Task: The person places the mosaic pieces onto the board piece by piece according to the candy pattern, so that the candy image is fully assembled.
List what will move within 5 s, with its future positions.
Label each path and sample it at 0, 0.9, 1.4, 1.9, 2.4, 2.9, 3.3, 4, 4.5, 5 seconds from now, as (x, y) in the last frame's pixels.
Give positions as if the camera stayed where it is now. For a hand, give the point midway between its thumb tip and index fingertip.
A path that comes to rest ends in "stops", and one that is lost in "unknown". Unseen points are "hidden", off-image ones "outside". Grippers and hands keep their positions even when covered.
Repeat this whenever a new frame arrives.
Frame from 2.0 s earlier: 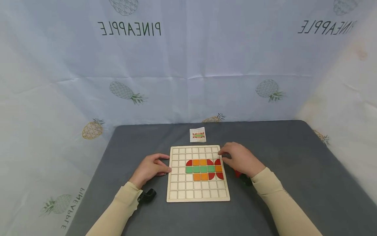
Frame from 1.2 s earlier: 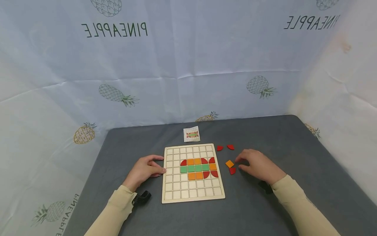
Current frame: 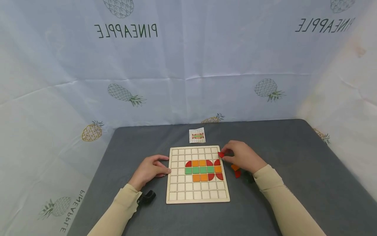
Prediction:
red quarter-circle mosaic piece: (221, 155) (189, 177) stops
red quarter-circle mosaic piece: (237, 174) (237, 174) (237, 174) (237, 174) (237, 174) (237, 174) (237, 174) (238, 173) (244, 173) (232, 165)
right hand: (223, 158) (190, 180) (190, 180) (190, 180) (191, 180) (198, 173) (224, 164) (239, 177) (244, 178) (230, 170)

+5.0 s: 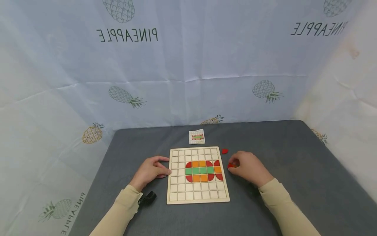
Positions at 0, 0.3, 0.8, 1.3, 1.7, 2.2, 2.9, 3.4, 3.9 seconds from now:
red quarter-circle mosaic piece: (231, 165) (203, 161) (182, 164) stops
right hand: (230, 170) (202, 166) (181, 168) (180, 168) (181, 169) (194, 166) (238, 173) stops

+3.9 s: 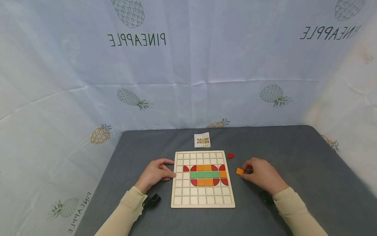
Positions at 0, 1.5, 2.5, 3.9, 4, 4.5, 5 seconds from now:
orange square mosaic piece: (240, 172) (186, 174) stops
right hand: (243, 177) (189, 178) (198, 171) (231, 160) stops

